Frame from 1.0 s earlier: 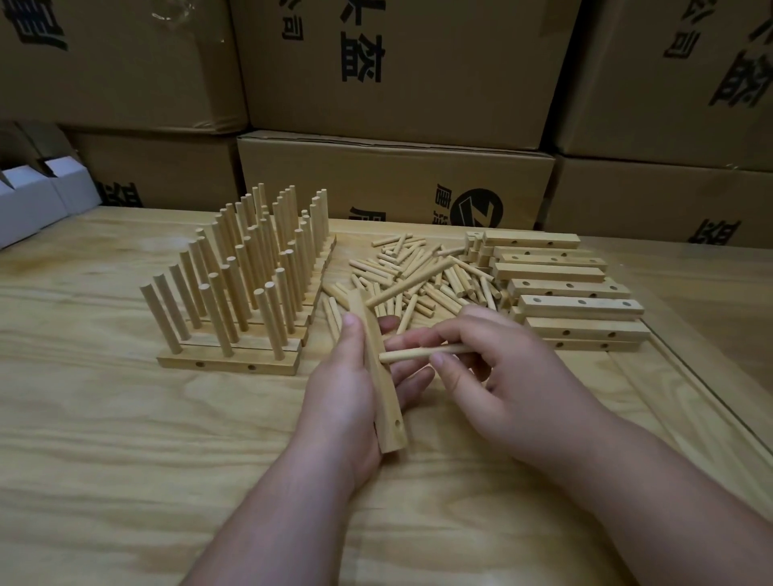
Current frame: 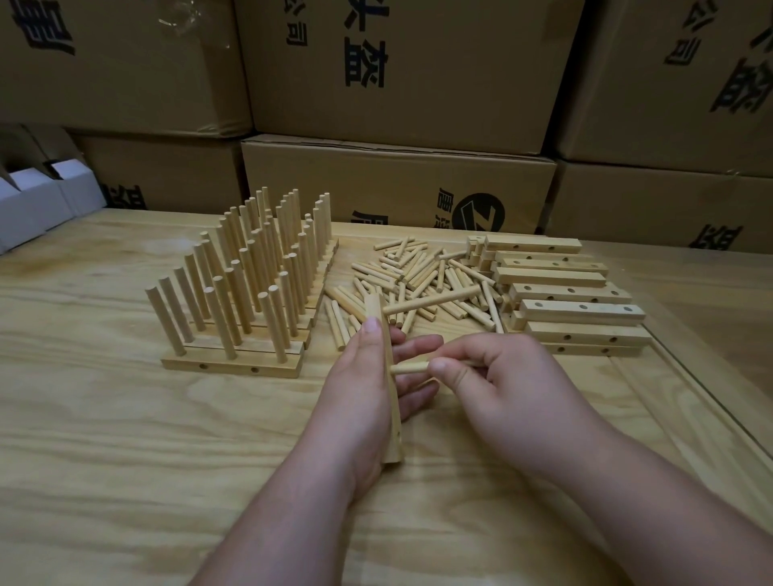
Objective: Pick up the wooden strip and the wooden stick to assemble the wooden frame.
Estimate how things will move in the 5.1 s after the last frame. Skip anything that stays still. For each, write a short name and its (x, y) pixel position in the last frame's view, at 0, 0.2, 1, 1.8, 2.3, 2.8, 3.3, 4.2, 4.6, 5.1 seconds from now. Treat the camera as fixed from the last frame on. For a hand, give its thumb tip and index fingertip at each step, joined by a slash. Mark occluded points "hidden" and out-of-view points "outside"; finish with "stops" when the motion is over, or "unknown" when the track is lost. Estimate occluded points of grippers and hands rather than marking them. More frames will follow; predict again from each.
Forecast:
wooden strip with holes: (385, 379) (388, 379) (352, 367) (353, 370) (350, 368) (349, 367) (357, 366) (430, 350) (465, 395) (466, 394)
round wooden stick: (429, 366) (432, 367) (396, 335) (390, 333) (387, 328) (391, 330) (409, 346) (471, 306) (473, 351) (474, 352)
round wooden stick: hidden hidden hidden (422, 360) (430, 348) (430, 397) (428, 408) (505, 339) (521, 349) (517, 338)
left hand: (369, 315)/(406, 333) (374, 315)/(409, 336) (318, 313)/(375, 320) (312, 315)/(362, 320) (310, 317)/(358, 321) (309, 315)/(356, 320) (323, 310)/(372, 322) (389, 325)/(400, 311) (426, 345)/(424, 319) (419, 345)/(419, 326)
right hand: (433, 364)/(421, 371) (433, 356)/(430, 371) (427, 371)/(411, 354) (423, 379)/(436, 355) (459, 366)/(439, 351) (444, 400)/(431, 391) (436, 404)/(422, 402) (518, 306)/(506, 306) (519, 317)/(505, 314) (504, 338)/(494, 339)

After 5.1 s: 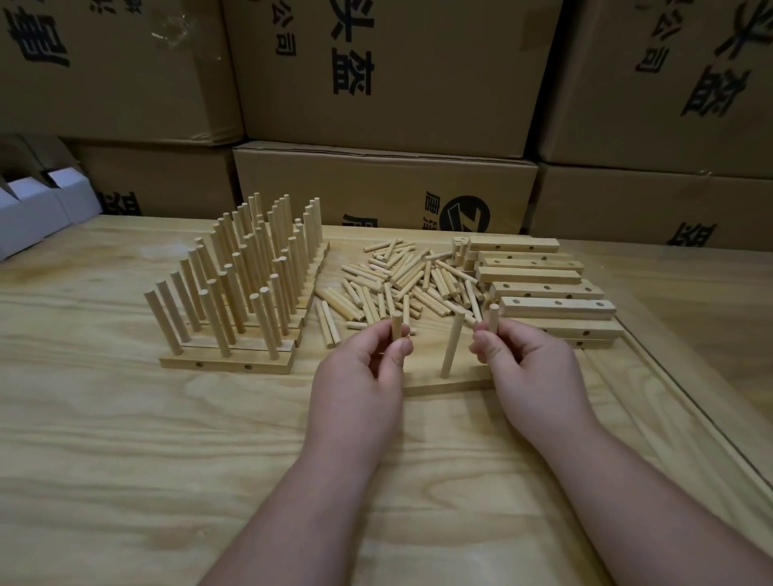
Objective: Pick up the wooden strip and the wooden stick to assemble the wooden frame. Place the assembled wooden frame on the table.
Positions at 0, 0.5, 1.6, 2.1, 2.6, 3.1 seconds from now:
wooden strip with holes: (444, 384) (453, 383) (451, 384) (410, 403) (372, 451) (221, 428)
round wooden stick: (452, 346) (453, 340) (449, 342) (418, 361) (374, 397) (222, 376)
round wooden stick: (492, 332) (501, 334) (495, 334) (470, 388) (330, 433) (156, 384)
left hand: (401, 340)/(401, 323) (465, 331)/(467, 274) (468, 331)/(474, 264) (351, 554)/(356, 510) (328, 479)/(322, 445) (154, 429)/(159, 410)
right hand: (480, 332)/(471, 333) (489, 335)/(477, 347) (484, 344)/(476, 341) (455, 431)/(459, 395) (446, 435)/(436, 416) (276, 408)/(285, 399)

